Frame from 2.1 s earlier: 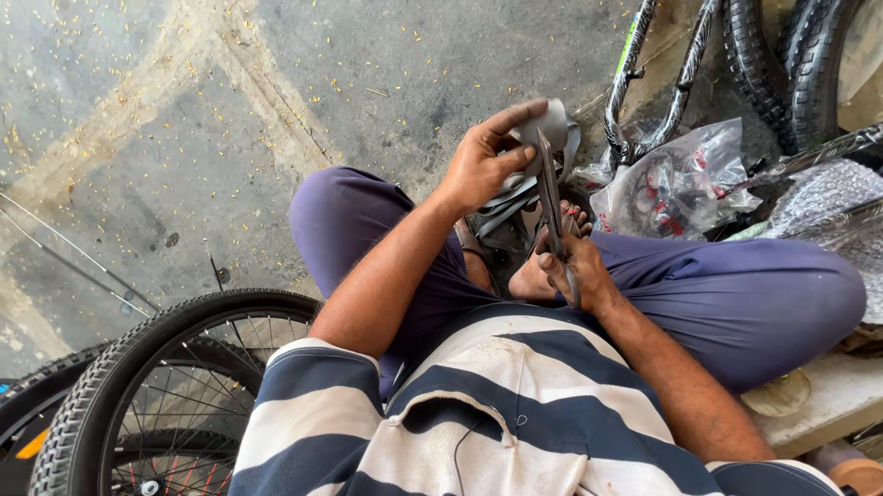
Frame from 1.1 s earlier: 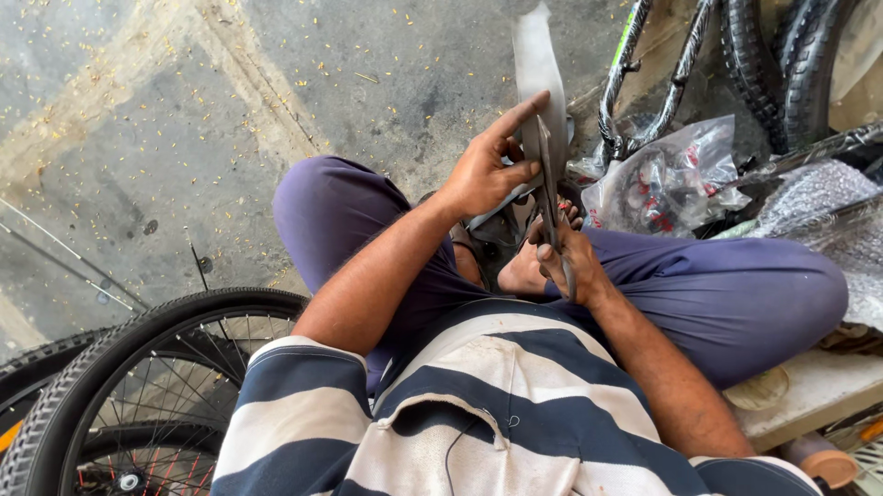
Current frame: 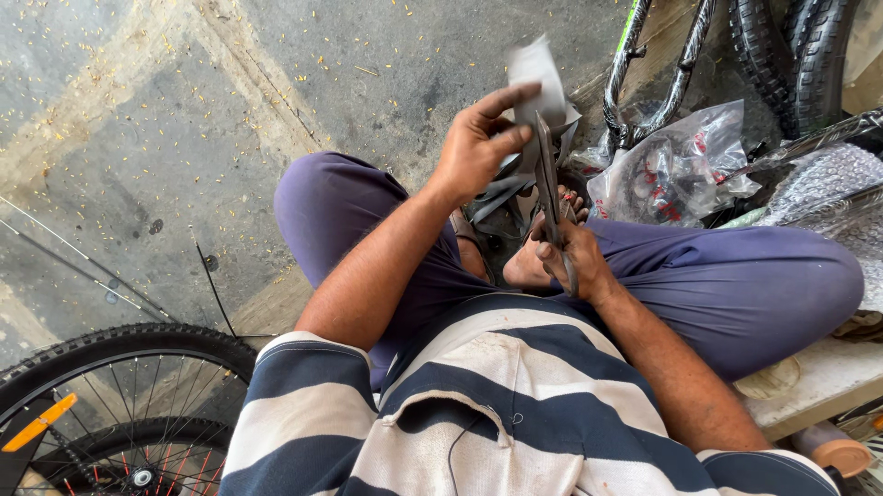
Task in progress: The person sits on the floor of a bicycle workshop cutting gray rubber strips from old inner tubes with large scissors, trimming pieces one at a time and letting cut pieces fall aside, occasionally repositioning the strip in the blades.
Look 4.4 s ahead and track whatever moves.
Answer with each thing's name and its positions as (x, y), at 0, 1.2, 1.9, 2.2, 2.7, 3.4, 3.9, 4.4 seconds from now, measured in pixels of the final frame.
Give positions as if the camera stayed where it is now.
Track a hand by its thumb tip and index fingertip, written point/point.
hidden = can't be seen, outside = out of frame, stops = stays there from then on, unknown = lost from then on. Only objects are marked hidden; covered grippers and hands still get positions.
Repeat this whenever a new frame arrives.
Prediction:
large metal scissors: (549, 196) (556, 192) (558, 186) (556, 184) (559, 175) (558, 181) (597, 191) (700, 190)
gray rubber strip: (538, 85) (548, 84) (556, 94) (557, 99) (557, 104) (560, 136) (467, 120) hidden
left hand: (536, 135)/(540, 83) (539, 157)/(537, 84) (547, 143)/(538, 79) (536, 136)/(538, 90) (542, 141)/(545, 93) (546, 158)/(549, 118) (407, 95)/(415, 66) unknown
right hand: (539, 248)/(536, 236) (538, 242)/(540, 235) (541, 237)/(540, 234) (542, 237)/(539, 228) (539, 212)/(540, 205) (533, 194)/(530, 187) (566, 226)/(565, 216) (642, 208)/(636, 210)

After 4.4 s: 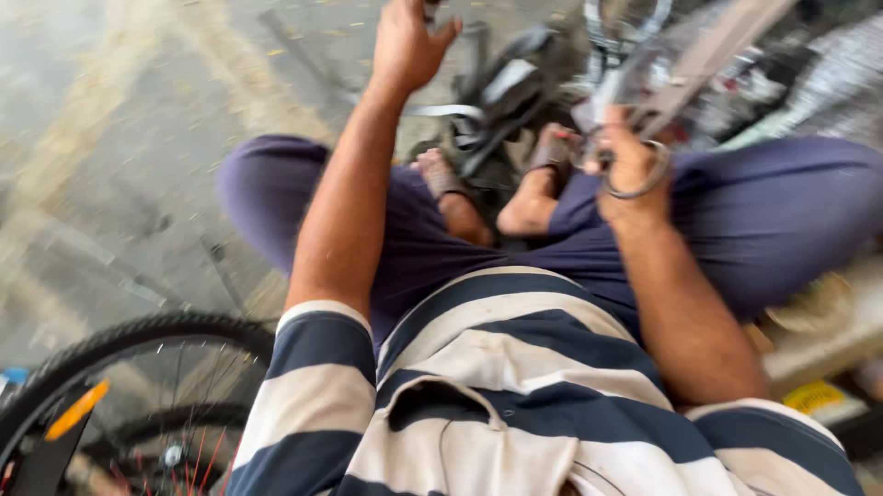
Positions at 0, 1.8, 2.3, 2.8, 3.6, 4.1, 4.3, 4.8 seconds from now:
large metal scissors: (679, 85) (724, 132) (696, 91) (656, 90) (539, 170) (535, 161) stops
gray rubber strip: (504, 83) (504, 83) (505, 74) (520, 10) (510, 78) (508, 73) stops
right hand: (616, 119)/(611, 123) (615, 159)/(655, 148) (606, 123)/(637, 116) (583, 142)/(597, 139) (521, 235)/(521, 200) (513, 226)/(529, 206) (514, 223)/(535, 212) (517, 226)/(523, 202)

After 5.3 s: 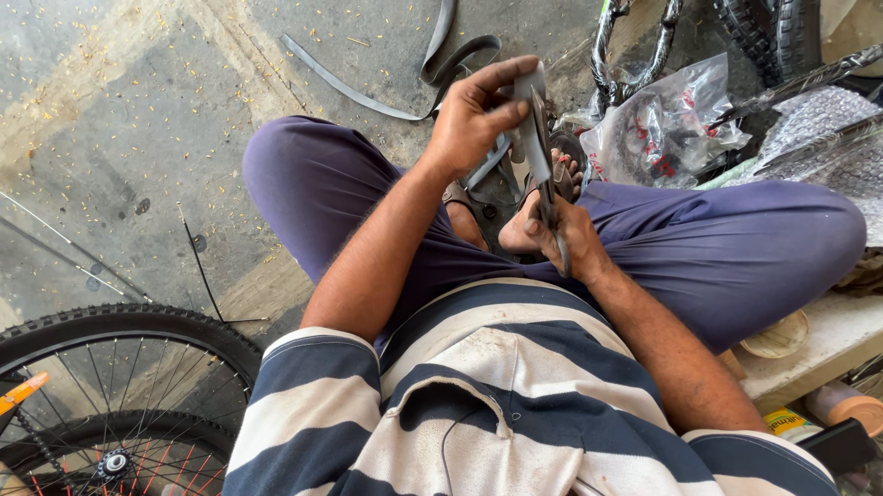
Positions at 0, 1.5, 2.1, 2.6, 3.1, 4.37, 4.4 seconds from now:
left hand: (532, 115)/(536, 49) (526, 110)/(528, 52) (533, 118)/(532, 56) (533, 143)/(539, 60) (534, 141)/(538, 59) (528, 116)/(529, 55) (526, 119)/(529, 53)

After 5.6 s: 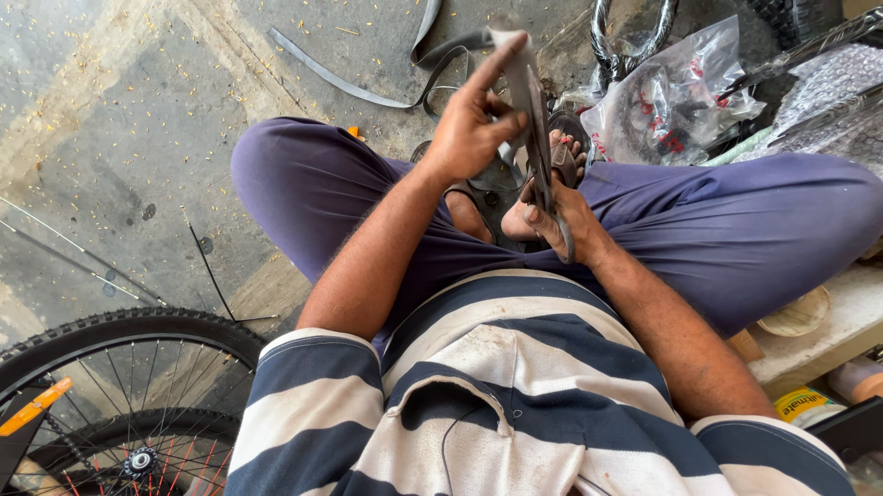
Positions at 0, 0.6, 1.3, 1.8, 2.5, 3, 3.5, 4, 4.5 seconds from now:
left hand: (523, 122)/(516, 37) (516, 91)/(514, 38) (513, 94)/(514, 34) (525, 126)/(521, 40) (520, 126)/(517, 40) (522, 129)/(524, 46) (516, 101)/(513, 35) (529, 119)/(521, 40) (532, 132)/(529, 43)

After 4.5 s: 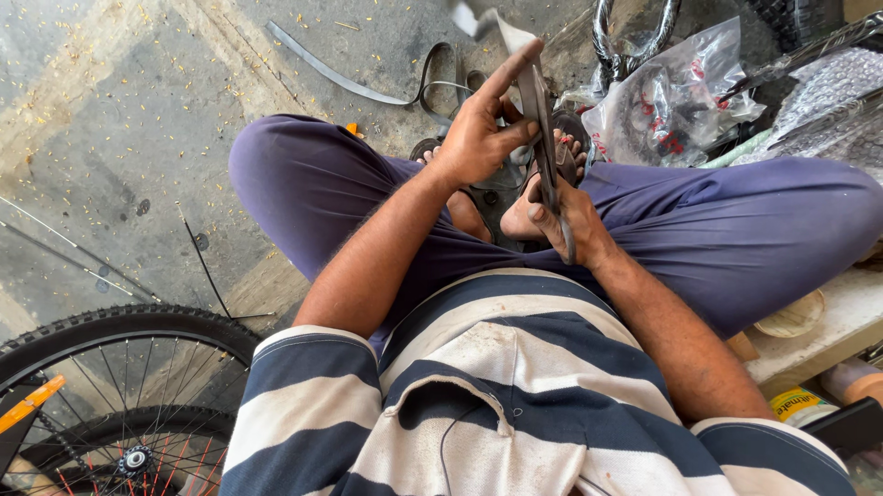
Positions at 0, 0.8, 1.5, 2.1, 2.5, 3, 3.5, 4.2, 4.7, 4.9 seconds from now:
left hand: (533, 132)/(532, 43) (532, 133)/(527, 38) (531, 127)/(532, 42) (531, 132)/(531, 41) (523, 93)/(518, 33) (539, 129)/(530, 39) (537, 131)/(536, 43) (534, 128)/(529, 39) (524, 103)/(524, 35) (532, 127)/(532, 41)

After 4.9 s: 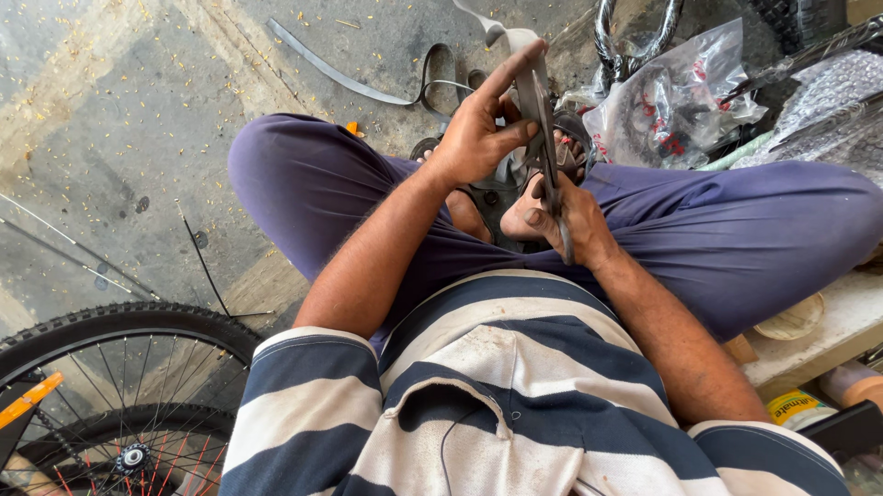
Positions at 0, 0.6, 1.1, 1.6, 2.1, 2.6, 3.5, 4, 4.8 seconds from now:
gray rubber strip: (527, 72) (525, 70) (519, 74) (528, 74) (529, 76) (515, 70) (528, 68) (525, 72) (515, 58)
left hand: (531, 129)/(531, 43) (528, 121)/(527, 44) (525, 90)/(524, 43) (539, 123)/(533, 43) (534, 132)/(536, 45) (522, 101)/(518, 36) (535, 135)/(534, 52) (528, 98)/(528, 44) (526, 110)/(519, 32)

